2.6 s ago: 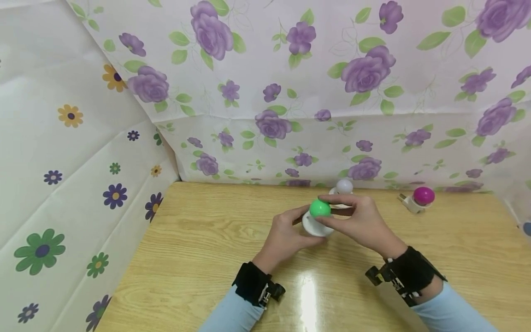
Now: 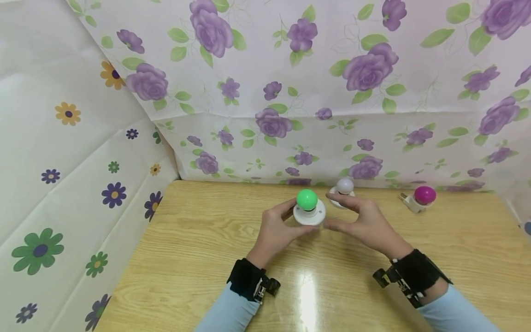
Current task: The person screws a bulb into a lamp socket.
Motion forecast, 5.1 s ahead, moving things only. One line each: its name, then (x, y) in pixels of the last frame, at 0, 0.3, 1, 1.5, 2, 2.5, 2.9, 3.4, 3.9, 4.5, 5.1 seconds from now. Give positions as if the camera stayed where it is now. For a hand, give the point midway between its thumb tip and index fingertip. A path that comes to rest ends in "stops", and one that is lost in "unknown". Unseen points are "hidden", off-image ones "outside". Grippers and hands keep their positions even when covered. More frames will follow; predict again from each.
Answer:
green light bulb: (307, 200) (308, 200) (312, 202) (315, 209) (324, 207) (358, 191) (373, 188) stops
round white lamp socket: (309, 215) (311, 215) (313, 217) (315, 223) (322, 221) (351, 204) (367, 201) (372, 200) stops
left hand: (305, 212) (306, 212) (308, 215) (311, 220) (306, 213) (287, 202) (284, 203) (284, 207) (284, 207) stops
right hand: (323, 210) (320, 213) (315, 215) (313, 220) (322, 219) (350, 205) (364, 202) (369, 202) stops

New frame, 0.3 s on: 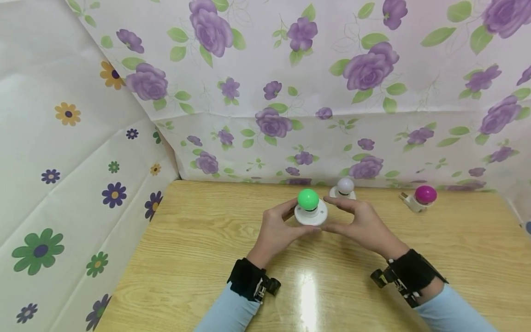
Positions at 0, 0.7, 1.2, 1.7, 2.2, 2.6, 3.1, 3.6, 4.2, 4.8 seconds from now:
green light bulb: (308, 200) (312, 202) (316, 208) (324, 207) (358, 191) (374, 187) stops
round white lamp socket: (311, 215) (314, 217) (316, 223) (322, 220) (352, 204) (368, 200) (373, 200) stops
left hand: (306, 212) (308, 215) (312, 220) (307, 213) (287, 202) (284, 203) (284, 206) (285, 207) stops
right hand: (320, 213) (316, 215) (314, 220) (323, 219) (350, 205) (365, 202) (369, 201) stops

